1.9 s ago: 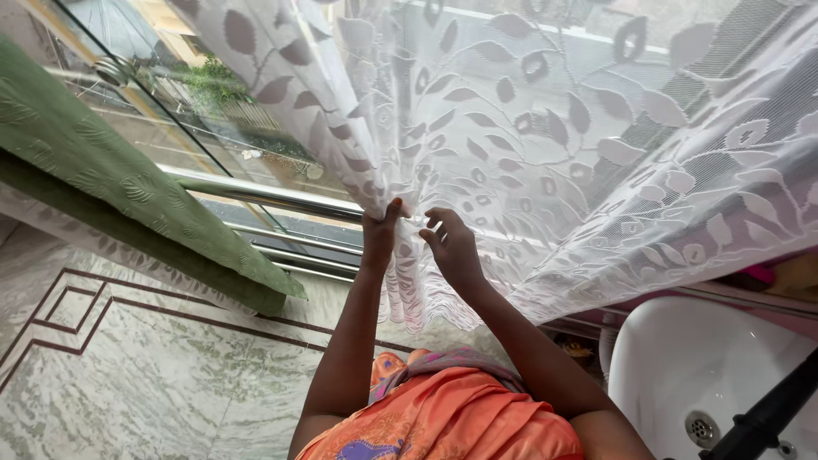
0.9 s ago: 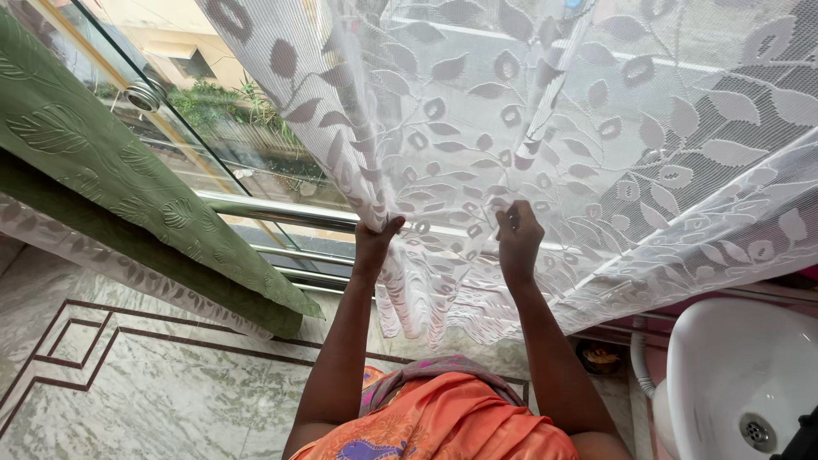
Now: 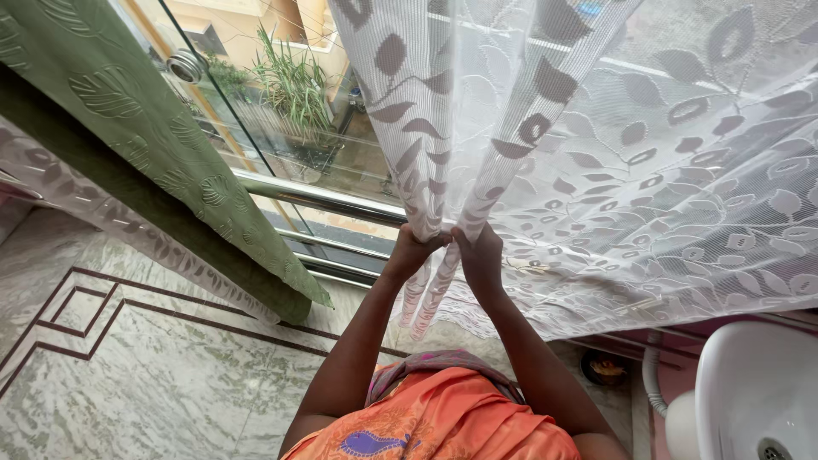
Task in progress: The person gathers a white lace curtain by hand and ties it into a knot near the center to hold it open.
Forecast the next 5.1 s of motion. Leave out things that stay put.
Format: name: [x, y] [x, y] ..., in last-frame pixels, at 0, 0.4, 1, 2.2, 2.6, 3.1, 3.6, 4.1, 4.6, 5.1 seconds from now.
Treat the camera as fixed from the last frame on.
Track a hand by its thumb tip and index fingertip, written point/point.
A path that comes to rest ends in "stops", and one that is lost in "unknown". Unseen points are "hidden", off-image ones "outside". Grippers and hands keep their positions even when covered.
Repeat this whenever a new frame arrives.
white lace curtain: [550, 179] [562, 174] [531, 169] [503, 179] [507, 176] [539, 182] [542, 171] [502, 177] [484, 186] [481, 188]
left hand: [447, 240]/[448, 232] [435, 228]/[432, 223] [405, 218]/[399, 220] [372, 238]/[368, 235] [374, 239]/[370, 237] [395, 242]/[391, 237] [410, 236]/[408, 233] [371, 229]/[368, 219] [346, 222]/[340, 220] [342, 236]/[353, 236]
right hand: [455, 230]/[461, 227] [496, 220]/[499, 219] [501, 222]/[519, 216] [435, 227]/[439, 230] [442, 229]/[453, 238] [405, 259]/[412, 242] [412, 235]/[419, 234] [423, 220]/[429, 223] [405, 229]/[415, 231] [349, 229]/[354, 230]

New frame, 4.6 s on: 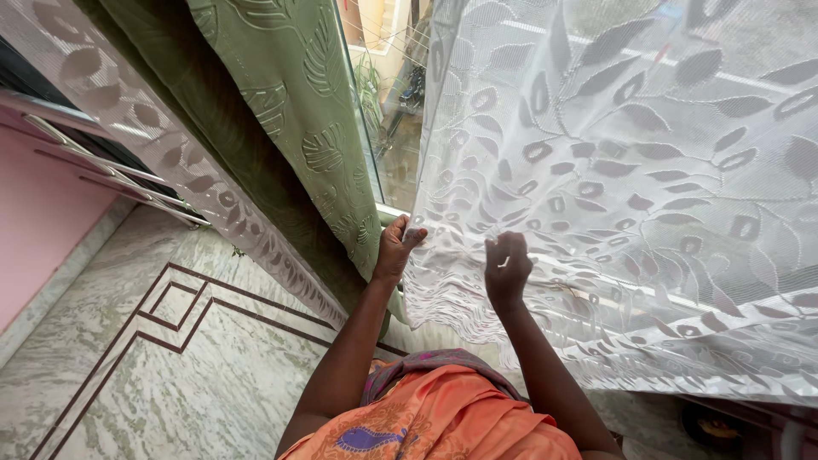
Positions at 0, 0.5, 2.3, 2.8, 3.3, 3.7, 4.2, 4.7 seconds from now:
white lace curtain: [582, 198] [574, 200] [456, 189] [582, 168] [597, 198] [537, 198] stops
green embossed curtain: [281, 147] [281, 147] [281, 147] [281, 147] [281, 147] [326, 155] [291, 162] [252, 134]
white lace curtain: [179, 166] [179, 166] [179, 166] [179, 166] [179, 166] [179, 166] [179, 166] [161, 148]
left hand: [426, 229]/[420, 227] [422, 243]/[432, 243] [382, 144]/[396, 140] [403, 169]/[406, 163] [426, 198]/[429, 201] [418, 217]/[407, 199] [338, 211]/[290, 202] [328, 209]/[293, 182]
right hand: [487, 238]/[498, 242] [431, 237]/[436, 238] outside [374, 97]/[372, 34] [435, 231]/[432, 203] [407, 223]/[408, 179] [376, 218]/[395, 159] [329, 209]/[345, 157]

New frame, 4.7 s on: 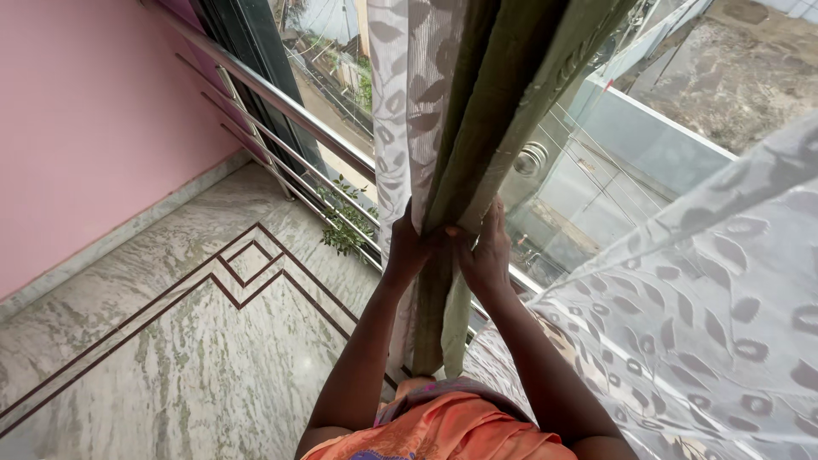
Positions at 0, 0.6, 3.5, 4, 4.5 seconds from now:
green embossed curtain: [479, 153] [451, 79] hidden hidden hidden
white lace curtain: [409, 141] [397, 78] [375, 61] [361, 24] [385, 19]
left hand: [449, 227]/[428, 191] [430, 203]/[424, 182] [359, 108]/[344, 85] outside outside
right hand: [452, 228]/[489, 187] [437, 157]/[513, 114] unknown

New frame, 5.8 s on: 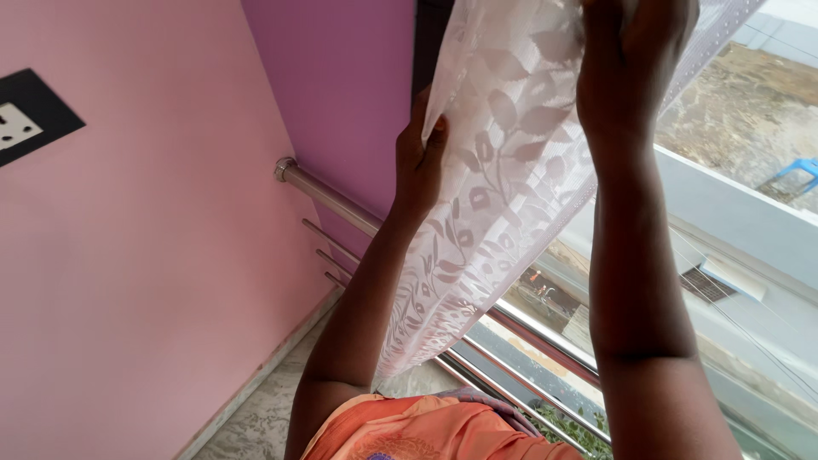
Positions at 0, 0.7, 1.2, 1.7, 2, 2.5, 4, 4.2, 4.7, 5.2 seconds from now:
white lace curtain: [505, 179] [489, 208] [517, 215] [513, 231] [532, 238] [501, 208] [487, 197] [490, 204] [503, 226] [508, 264]
left hand: [450, 122]/[444, 110] [425, 210]/[425, 192] [434, 222]/[426, 205] [355, 211]/[313, 189] [468, 361]/[469, 340] [538, 298]/[524, 255] [496, 274]/[477, 227] [502, 282]/[479, 231] [519, 324]/[520, 264] [533, 346]/[521, 343]

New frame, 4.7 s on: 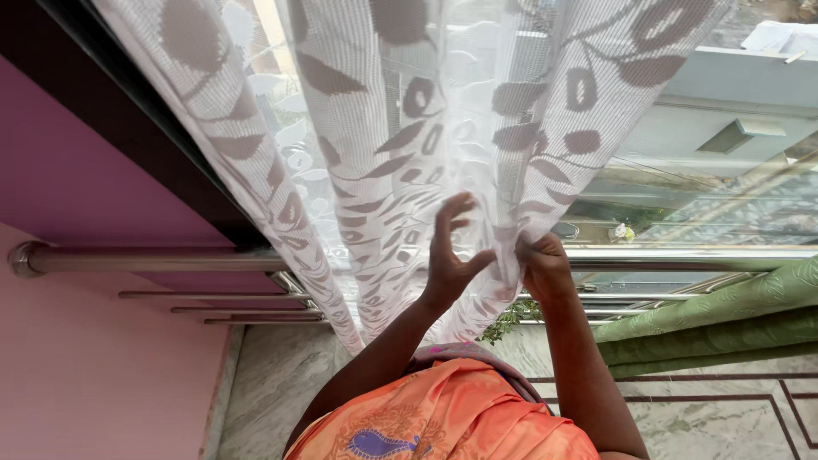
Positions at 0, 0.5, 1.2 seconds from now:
white lace curtain: [409, 172] [440, 205] [501, 213]
left hand: [497, 256]/[461, 201] [506, 261]/[495, 266] [593, 278]/[542, 240]
right hand: [518, 247]/[511, 239] [561, 251]/[555, 247] [648, 267]/[642, 253]

